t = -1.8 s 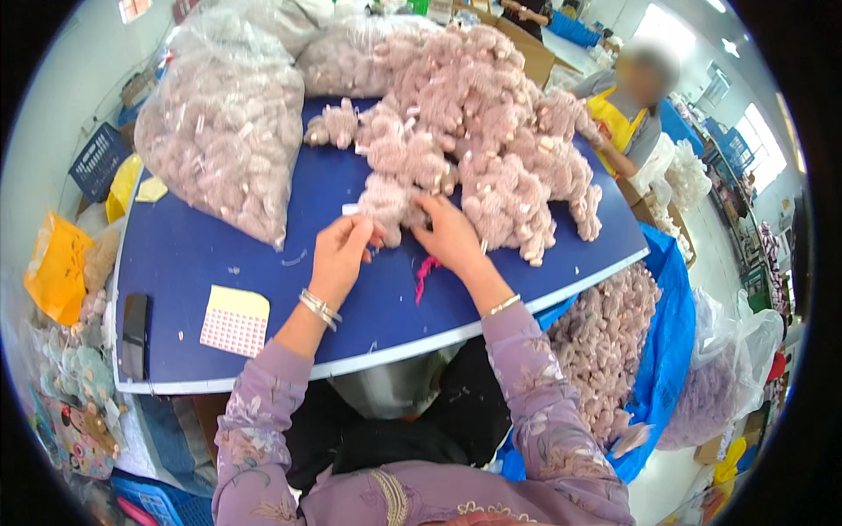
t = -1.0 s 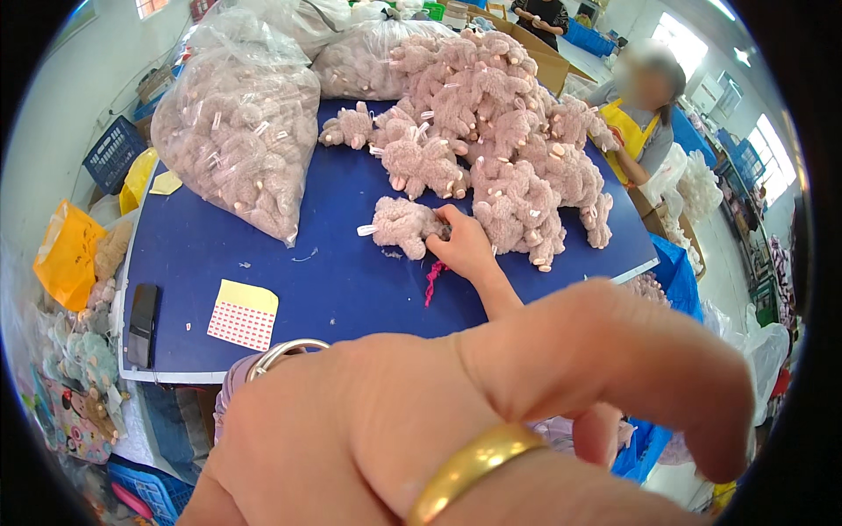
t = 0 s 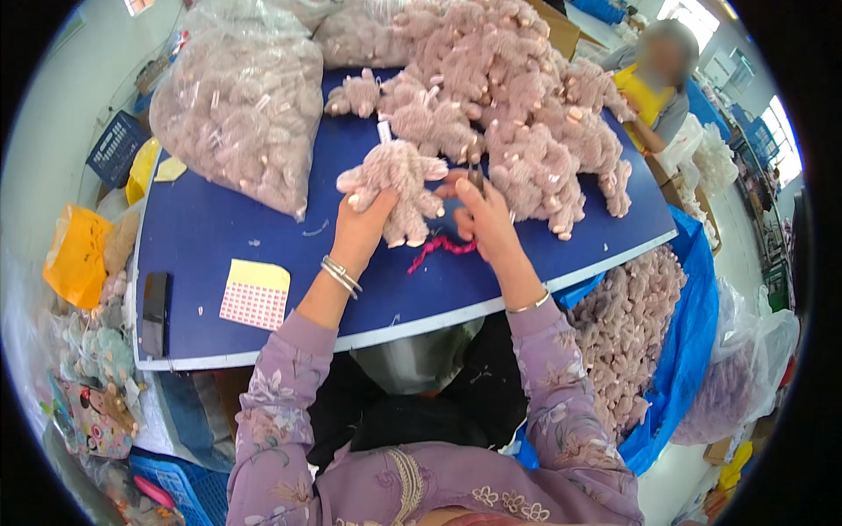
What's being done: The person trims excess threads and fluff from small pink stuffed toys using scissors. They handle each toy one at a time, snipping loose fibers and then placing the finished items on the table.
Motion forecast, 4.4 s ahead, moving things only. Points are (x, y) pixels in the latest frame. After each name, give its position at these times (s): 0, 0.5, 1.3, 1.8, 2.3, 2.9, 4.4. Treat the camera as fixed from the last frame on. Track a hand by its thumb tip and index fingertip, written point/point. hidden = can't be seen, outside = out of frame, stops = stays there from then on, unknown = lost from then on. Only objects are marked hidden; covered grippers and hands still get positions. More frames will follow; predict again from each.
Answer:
small thread scissors with pink cord: (475, 180) (490, 177) (535, 173) (558, 171) (555, 144) (469, 174) (468, 185)
pink plush bunny: (396, 187) (411, 196) (528, 143) hidden hidden hidden hidden
pink plush bunny: hidden hidden hidden (523, 150) (513, 127) (418, 184) hidden
pink plush bunny: hidden hidden hidden (502, 189) (502, 189) (502, 189) (424, 198)
left hand: (393, 192)/(393, 183) (397, 186)/(405, 179) (422, 219)/(430, 201) (422, 212)/(431, 202) (419, 206)/(417, 185) (418, 206)/(411, 194) (439, 230)/(426, 185)
right hand: (457, 186)/(446, 185) (463, 181)/(456, 189) (579, 165)/(559, 150) (536, 175)/(537, 170) (532, 141)/(543, 130) (453, 178)/(450, 177) (446, 191)/(448, 198)

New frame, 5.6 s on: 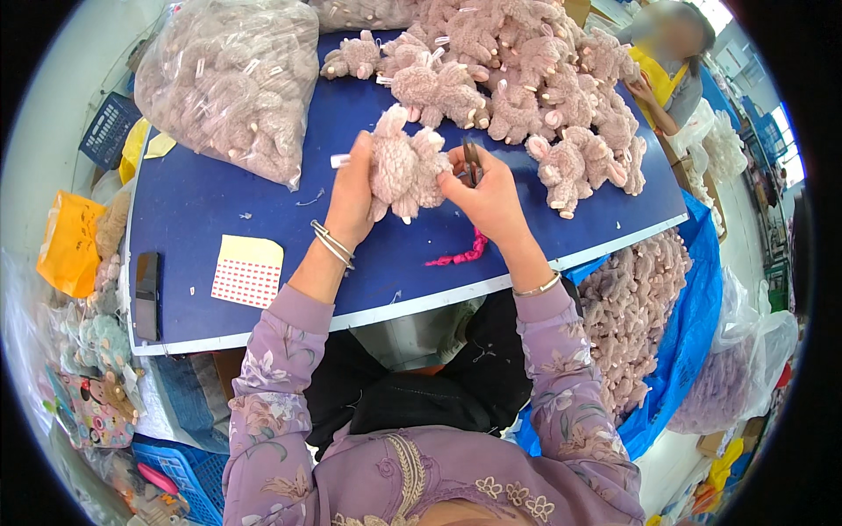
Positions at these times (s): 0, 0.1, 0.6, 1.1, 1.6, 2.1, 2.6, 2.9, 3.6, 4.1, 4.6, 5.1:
small thread scissors with pink cord: (471, 162) (466, 165) (456, 182) (446, 199) (454, 176) (466, 179) (446, 175) (435, 182) (463, 163) (480, 160) (467, 177) hidden
pink plush bunny: (403, 166) (408, 166) (407, 173) (408, 174) (409, 166) (388, 154) (396, 154) (400, 156) (380, 156) (429, 167) (401, 156) (441, 191)
left hand: (368, 138)/(397, 141) (398, 155)/(410, 152) (413, 174)/(420, 164) (420, 176)/(426, 167) (413, 169)/(415, 154) (391, 153)/(398, 139) (401, 157)/(390, 139) (408, 164)/(394, 146) (386, 148)/(388, 142) (416, 140)/(427, 148) (366, 114)/(389, 133) (424, 164)/(423, 163)
right hand: (440, 175)/(449, 168) (440, 178)/(447, 165) (447, 195)/(444, 179) (443, 210)/(447, 192) (445, 203)/(460, 192) (435, 187)/(443, 177) (422, 198)/(425, 185) (420, 198)/(433, 191) (433, 177)/(451, 169) (455, 159)/(460, 158) (442, 177)/(443, 180) (460, 177)/(459, 166)

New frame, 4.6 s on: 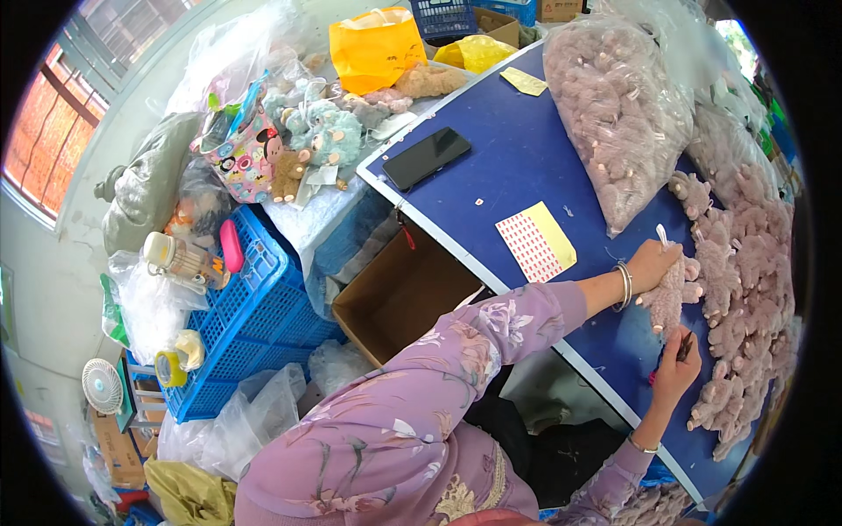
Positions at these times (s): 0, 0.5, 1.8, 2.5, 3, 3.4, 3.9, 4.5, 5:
small thread scissors with pink cord: (685, 346) hidden hidden hidden (700, 330) (711, 332) (691, 328) (680, 335) (687, 324)
pink plush bunny: (670, 292) (658, 335) hidden hidden hidden hidden hidden hidden hidden
pink plush bunny: (717, 401) hidden hidden (694, 291) (674, 284) (665, 276) (672, 263) (661, 265) (668, 259)
left hand: (680, 247)/(675, 270) (666, 309)/(664, 307) (681, 324)/(673, 327) (688, 290)/(688, 278) (675, 275)/(675, 278) (666, 259)/(669, 261) (674, 270)/(680, 268) (667, 259)/(671, 255) (673, 262)/(671, 252)
right hand: (677, 330)/(673, 332) (678, 340)/(680, 332) (710, 371)/(713, 369) (707, 318)/(703, 316) (685, 319)/(692, 316) (701, 320)/(697, 322) (681, 310)/(691, 312) (669, 324)/(670, 317) (675, 303)/(681, 303)

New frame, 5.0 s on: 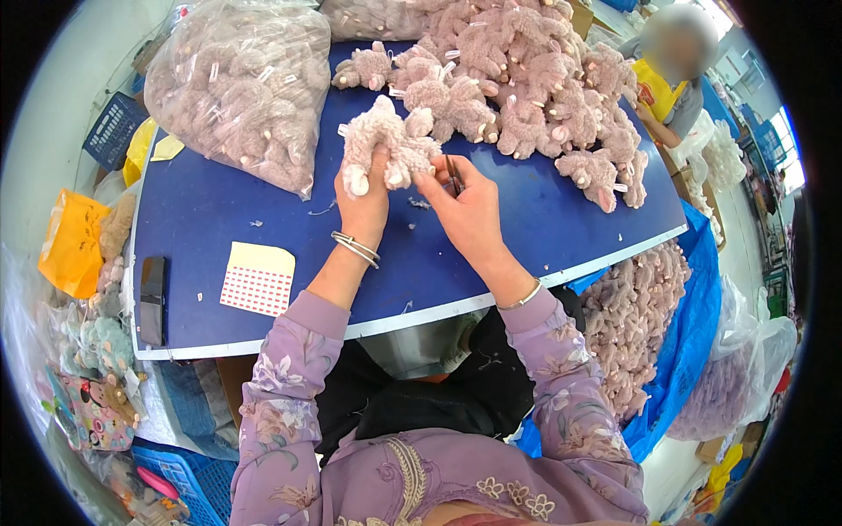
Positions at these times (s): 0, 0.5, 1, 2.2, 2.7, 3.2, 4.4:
small thread scissors with pink cord: (454, 176) (450, 193) (471, 194) (482, 130) (441, 178) (473, 146) (453, 162)
pink plush bunny: (434, 100) (434, 100) (434, 100) (422, 127) (397, 135) (410, 150) hidden
pink plush bunny: (471, 112) (471, 112) (471, 112) (471, 112) (471, 112) (471, 112) (413, 153)
left hand: (382, 147)/(377, 139) (384, 151)/(394, 159) (380, 146)/(391, 145) (406, 154)/(418, 153) (388, 145)/(400, 136) (402, 160)/(402, 148) (396, 146)/(383, 133)
right hand: (418, 178)/(429, 167) (422, 198)/(428, 184) (432, 200)/(444, 174) (454, 136)/(452, 133) (405, 192)/(426, 183) (441, 150)/(440, 149) (435, 176)/(431, 163)

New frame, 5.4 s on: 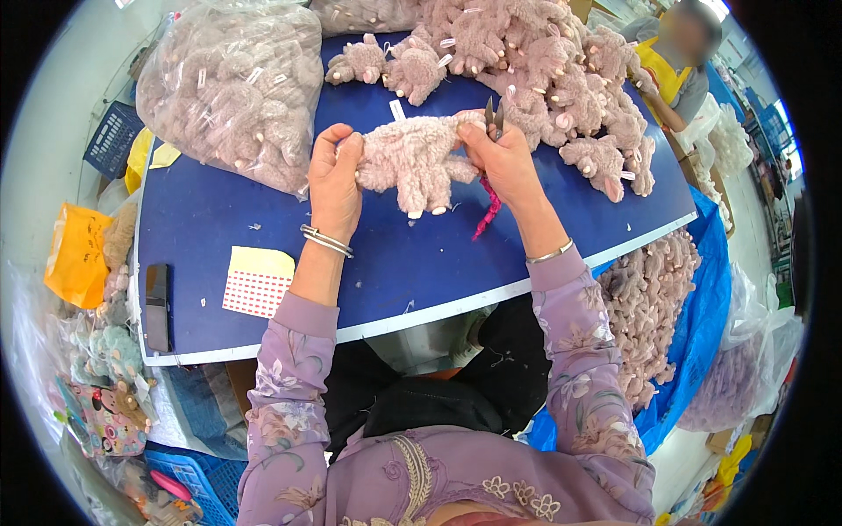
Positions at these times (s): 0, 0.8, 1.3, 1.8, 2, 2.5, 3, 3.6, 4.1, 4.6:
small thread scissors with pink cord: (493, 120) (498, 119) (469, 142) (488, 127) (499, 118) (490, 116) hidden hidden (447, 156) (447, 164)
pink plush bunny: (416, 158) (402, 142) (383, 134) (452, 159) (465, 140) (456, 144) (473, 145) hidden hidden hidden
pink plush bunny: (526, 114) (526, 114) (526, 114) (526, 114) (526, 114) (526, 114) (526, 114) (519, 118) (409, 160) (404, 176)
left hand: (353, 136)/(353, 129) (394, 154)/(402, 151) (371, 139)/(378, 142) (420, 171)/(422, 153) (432, 177)/(418, 157) (438, 198)/(432, 191) (464, 240)/(474, 214) (434, 187)/(438, 189) (419, 167)/(399, 143) (385, 146)/(413, 148)
right hand: (463, 127)/(460, 140) (473, 119)/(468, 128) (440, 151)/(446, 151) (460, 134)/(451, 135) (472, 121)/(459, 118) (472, 119)/(461, 127) (484, 123)/(465, 114) (520, 126)/(536, 107) (434, 184)/(441, 158) (420, 181)/(420, 156)

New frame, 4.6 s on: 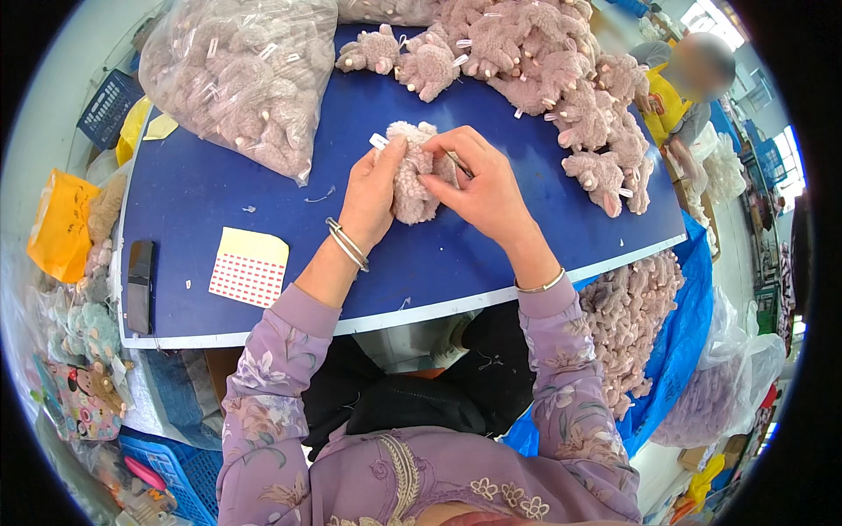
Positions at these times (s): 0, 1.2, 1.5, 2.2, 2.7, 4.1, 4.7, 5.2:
small thread scissors with pink cord: (458, 163) (448, 167) (443, 165) (452, 169) (453, 163) (496, 150) (466, 163) hidden
pink plush bunny: (412, 171) (403, 182) (412, 186) (416, 191) (409, 185) (412, 152) (383, 141) (600, 87)
left hand: (395, 138)/(421, 144) (385, 135)/(390, 158) (397, 141)/(400, 162) (396, 140)/(411, 161) (373, 133)/(394, 156) (425, 164)/(426, 148) (393, 138)/(394, 128) (391, 136)/(412, 139)
right hand: (429, 177)/(432, 153) (450, 185)/(463, 174) (441, 181)/(454, 175) (435, 173)/(444, 169) (438, 169)/(438, 181) (497, 114)/(469, 129) (431, 169)/(447, 165) (638, 141)/(615, 132)

